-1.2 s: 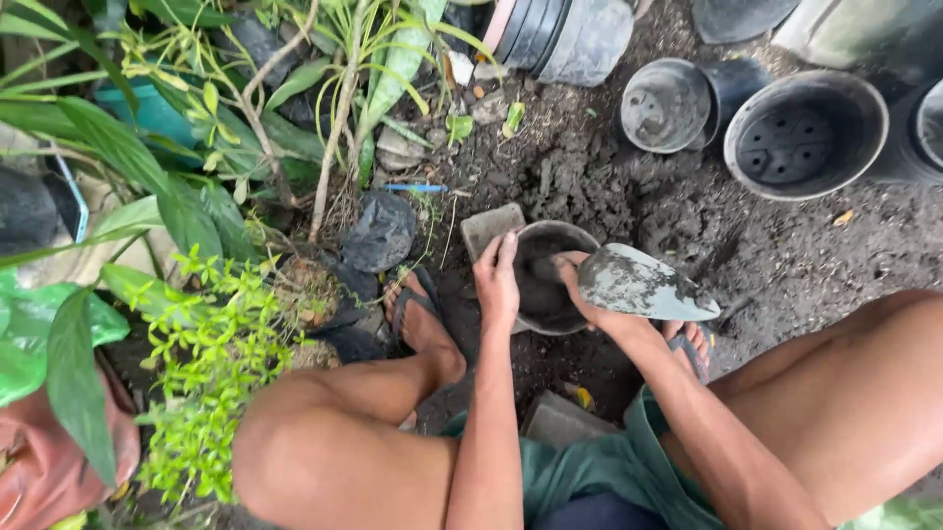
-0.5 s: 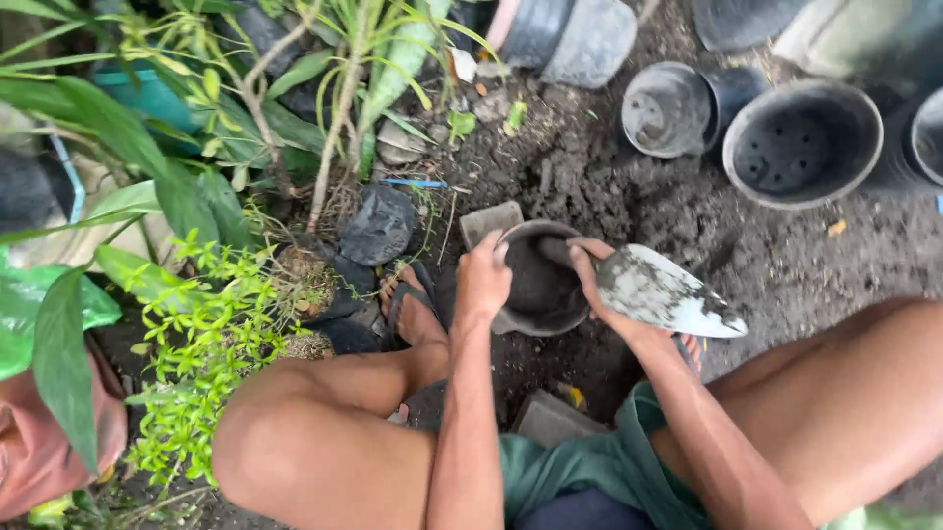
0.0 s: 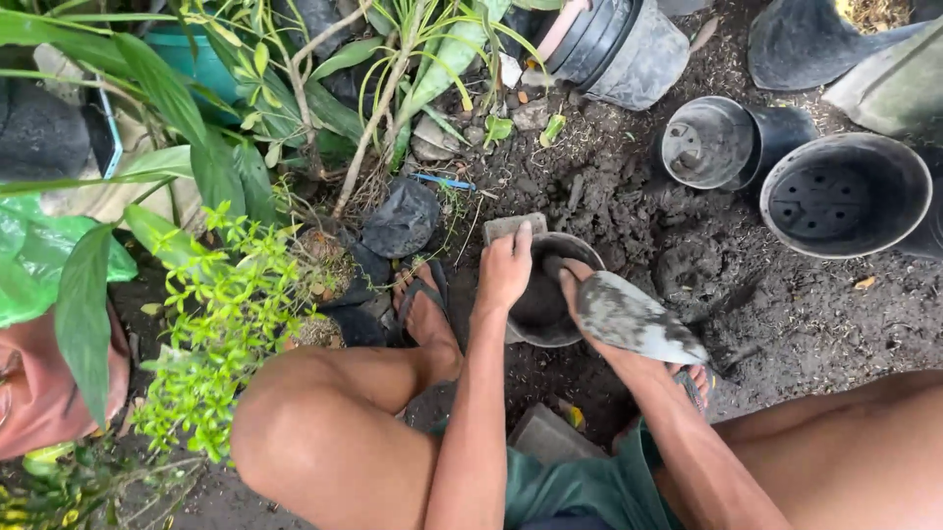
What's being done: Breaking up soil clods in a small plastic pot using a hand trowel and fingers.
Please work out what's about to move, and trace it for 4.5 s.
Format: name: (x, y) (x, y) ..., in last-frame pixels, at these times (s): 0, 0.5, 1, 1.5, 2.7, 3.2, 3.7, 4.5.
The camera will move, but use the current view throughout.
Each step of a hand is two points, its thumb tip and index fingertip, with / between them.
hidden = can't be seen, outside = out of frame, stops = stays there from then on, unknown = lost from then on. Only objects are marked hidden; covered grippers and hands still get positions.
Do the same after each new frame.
metal hand trowel: (631, 318) (621, 299) (641, 287) (620, 279) (596, 259) (599, 274) (617, 305) (687, 282)
right hand: (557, 277)/(554, 272) (555, 266)/(559, 271) (557, 254)/(564, 261) (568, 253)/(573, 267) (546, 247)/(557, 276) (541, 259)/(549, 268) (553, 291)/(562, 300) (594, 274)/(605, 298)

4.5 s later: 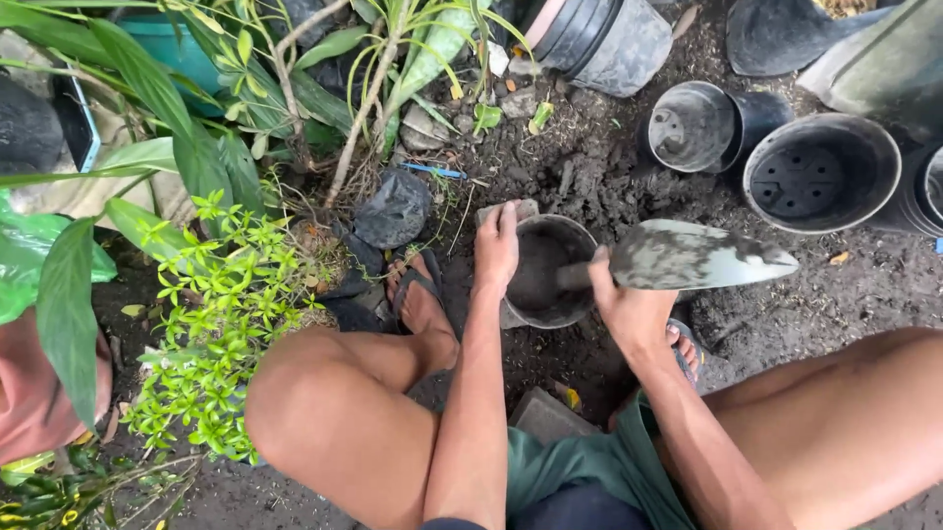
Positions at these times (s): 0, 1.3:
metal hand trowel: (684, 258) (663, 219)
left hand: (513, 203)/(523, 201) (535, 204)/(539, 208)
right hand: (594, 254)/(605, 278) (660, 253)/(664, 239)

